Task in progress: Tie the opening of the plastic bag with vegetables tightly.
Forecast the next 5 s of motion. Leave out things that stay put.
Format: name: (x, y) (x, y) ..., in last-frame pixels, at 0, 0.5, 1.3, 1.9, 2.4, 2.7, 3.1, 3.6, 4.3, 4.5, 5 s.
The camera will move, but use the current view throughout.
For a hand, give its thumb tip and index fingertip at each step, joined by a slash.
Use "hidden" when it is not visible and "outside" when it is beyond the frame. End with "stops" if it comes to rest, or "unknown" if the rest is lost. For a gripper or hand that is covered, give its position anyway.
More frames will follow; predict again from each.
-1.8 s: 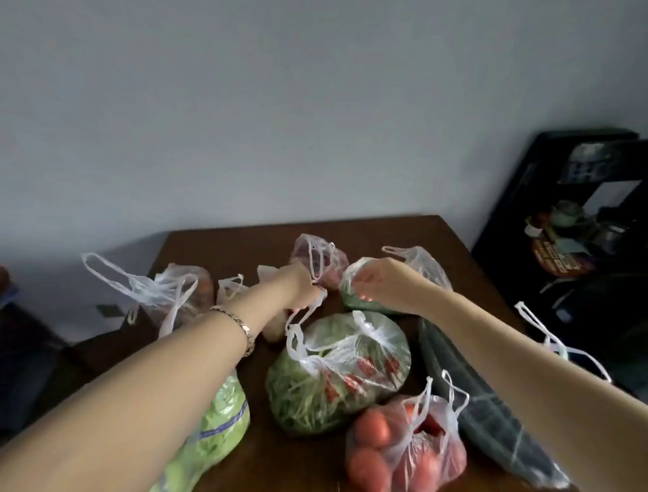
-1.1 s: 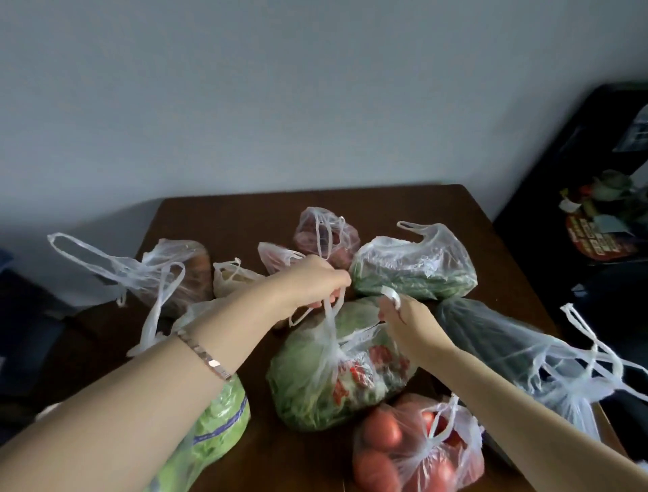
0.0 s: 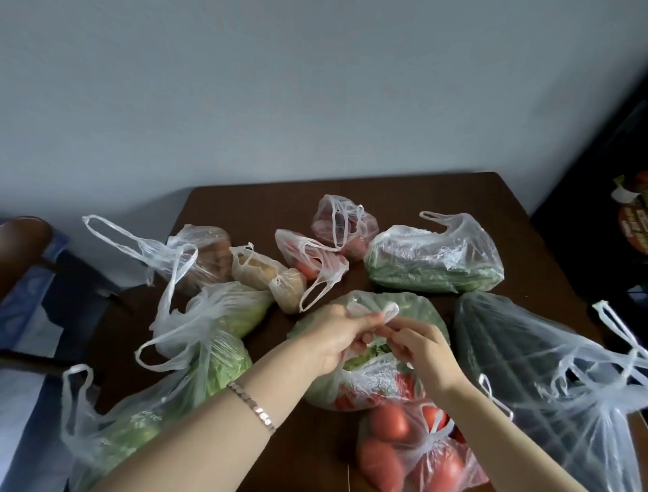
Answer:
clear bag of leafy greens with red print: (367, 357) (363, 349) (371, 342) (369, 343) (370, 330) (373, 332) (370, 333) (371, 340) (364, 350) stops
left hand: (386, 315)/(384, 321) (378, 322)/(379, 321) (305, 305)/(318, 312) (358, 335)/(363, 305) (337, 293)/(358, 296) (318, 286)/(335, 295) (373, 296)/(395, 312) (362, 297)/(394, 306) (383, 300)/(384, 292) (378, 324)/(372, 325) (372, 324)/(371, 326)
right hand: (387, 330)/(377, 342) (377, 317)/(375, 313) (424, 308)/(416, 329) (371, 326)/(375, 335) (404, 294)/(389, 306) (430, 284)/(431, 310) (401, 263)/(401, 288) (381, 316)/(372, 323) (369, 324)/(375, 344) (374, 324)/(366, 338) (370, 316)/(384, 312)

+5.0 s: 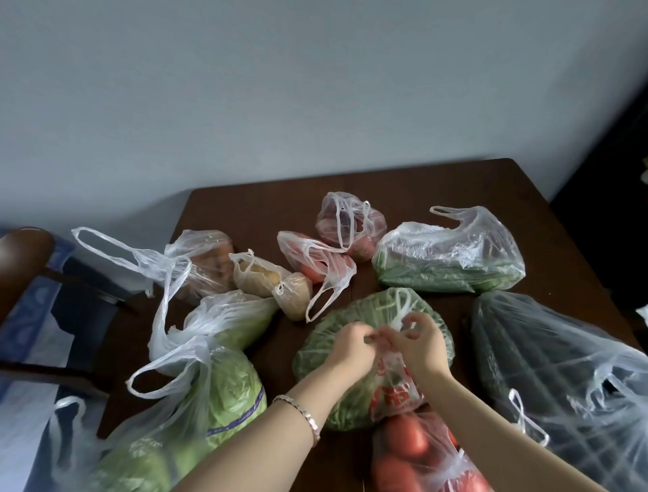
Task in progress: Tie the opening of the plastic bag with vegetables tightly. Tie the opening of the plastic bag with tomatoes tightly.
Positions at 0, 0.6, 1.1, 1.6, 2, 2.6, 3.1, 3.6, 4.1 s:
clear bag of large tomatoes: (425, 456) (425, 456) (425, 456) (425, 456) (425, 456) (425, 456) (440, 459) (443, 460) (444, 450)
left hand: (384, 333)/(383, 333) (384, 335)/(379, 335) (378, 337)/(381, 345) (382, 336)/(383, 337) (361, 328)/(357, 333) (479, 433)/(458, 402) (444, 379)/(444, 381) (469, 445)/(455, 427) (412, 386)/(405, 396)
right hand: (381, 324)/(396, 319) (388, 344)/(386, 345) (388, 358)/(393, 347) (391, 352)/(396, 354) (387, 370)/(398, 384) (489, 411)/(518, 409) (475, 361)/(490, 376) (486, 402)/(485, 422) (524, 380)/(529, 399)

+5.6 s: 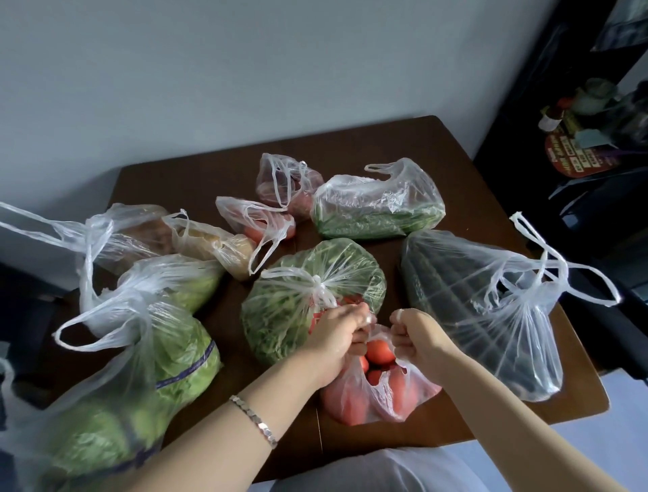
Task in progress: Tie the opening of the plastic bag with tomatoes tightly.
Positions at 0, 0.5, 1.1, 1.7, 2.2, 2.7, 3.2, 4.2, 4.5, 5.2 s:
left hand: (366, 310)/(371, 320) (402, 330)/(400, 323) (369, 299)/(372, 308) (372, 325)/(362, 330) (363, 330)/(362, 331) (321, 346)/(310, 368) (347, 335)/(355, 347) (375, 330)/(376, 335) (375, 329)/(375, 333) (400, 314)/(398, 317)
right hand: (397, 327)/(406, 322) (388, 319)/(383, 321) (364, 311)/(360, 321) (379, 331)/(371, 332) (380, 331)/(383, 340) (436, 356)/(437, 364) (410, 331)/(397, 332) (375, 345)/(369, 347) (370, 347)/(367, 350) (360, 355)/(375, 373)

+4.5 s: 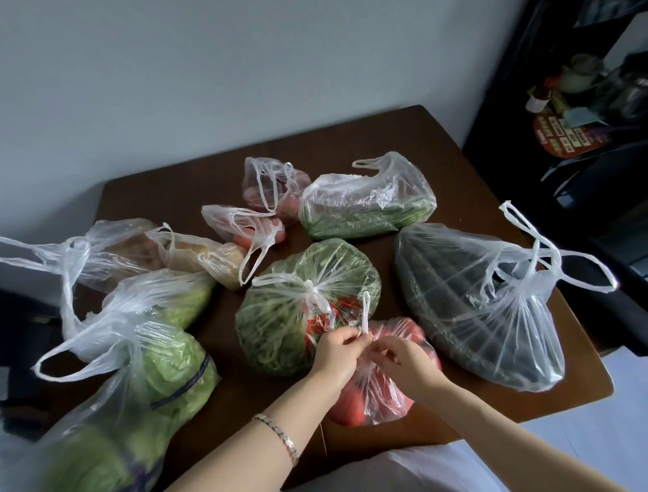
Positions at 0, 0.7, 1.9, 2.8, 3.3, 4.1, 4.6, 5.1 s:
left hand: (371, 331)/(371, 334) (395, 314)/(394, 317) (364, 356)/(372, 356) (372, 349)/(371, 354) (371, 350)/(375, 348) (372, 352)/(374, 354) (371, 355)/(371, 360) (368, 357)/(370, 358)
right hand: (367, 350)/(365, 353) (358, 359)/(374, 377) (364, 349)/(381, 330) (375, 363)/(377, 351) (385, 372)/(364, 362) (382, 375)/(373, 370) (371, 369)/(371, 362) (386, 375)/(362, 362)

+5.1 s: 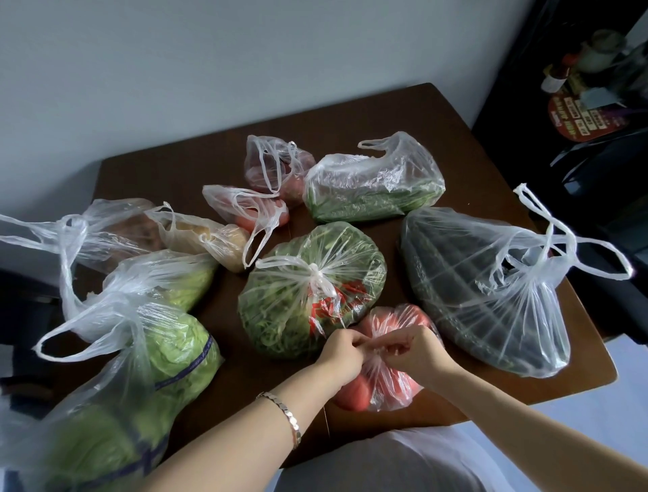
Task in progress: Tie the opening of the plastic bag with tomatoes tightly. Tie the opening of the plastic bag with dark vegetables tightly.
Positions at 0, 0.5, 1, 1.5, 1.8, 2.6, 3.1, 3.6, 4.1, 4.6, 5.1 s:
clear bag of dark vegetables: (486, 290) (486, 290) (486, 290) (486, 290) (508, 290) (551, 272) (514, 279) stops
left hand: (372, 341)/(374, 342) (357, 333)/(363, 331) (379, 292)/(389, 291) (548, 217)/(525, 198) (526, 218)/(521, 232) (550, 182)/(532, 218) (552, 196)/(567, 226) (550, 206)/(544, 219) (549, 202)/(545, 224) (529, 200)/(527, 210) (528, 211)/(525, 215)
right hand: (391, 359)/(368, 346) (397, 382)/(393, 368) (418, 295)/(415, 292) (545, 237)/(553, 227) (593, 195)/(590, 209) (590, 157)/(619, 167) (548, 227)/(541, 227) (543, 254)/(539, 253) (590, 202)/(575, 224) (535, 212)/(534, 198) (538, 240)/(538, 230)

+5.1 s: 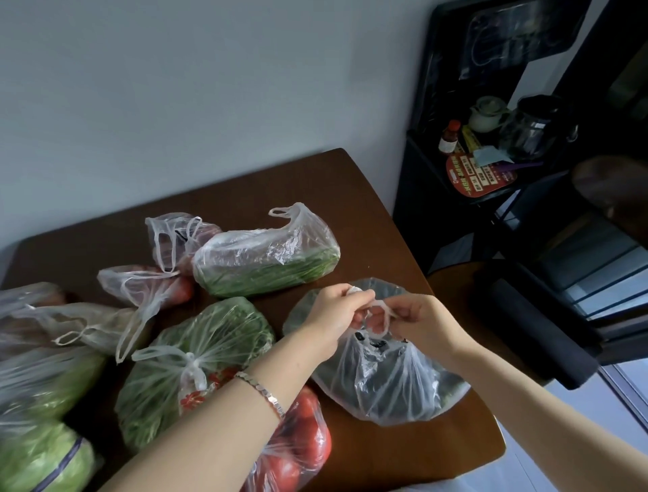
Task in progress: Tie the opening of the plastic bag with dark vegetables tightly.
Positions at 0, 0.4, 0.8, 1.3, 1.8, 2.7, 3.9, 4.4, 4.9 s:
clear bag of dark vegetables: (379, 355) (379, 348) (379, 341) (380, 338) (378, 341) (384, 343) (388, 351) (384, 348) (382, 350)
left hand: (373, 295)/(360, 304) (344, 288)/(354, 287) (304, 289)/(307, 303) (331, 279)/(348, 295) (342, 318)/(345, 311) (344, 283)/(370, 306) (381, 280)/(387, 285) (365, 311)/(369, 317) (369, 319)/(367, 327)
right hand: (374, 327)/(367, 321) (411, 271)/(403, 285) (442, 313)/(438, 321) (415, 286)/(402, 309) (372, 331)/(382, 307) (421, 266)/(422, 296) (362, 311)/(369, 332) (372, 301)/(371, 315) (366, 325)/(362, 319)

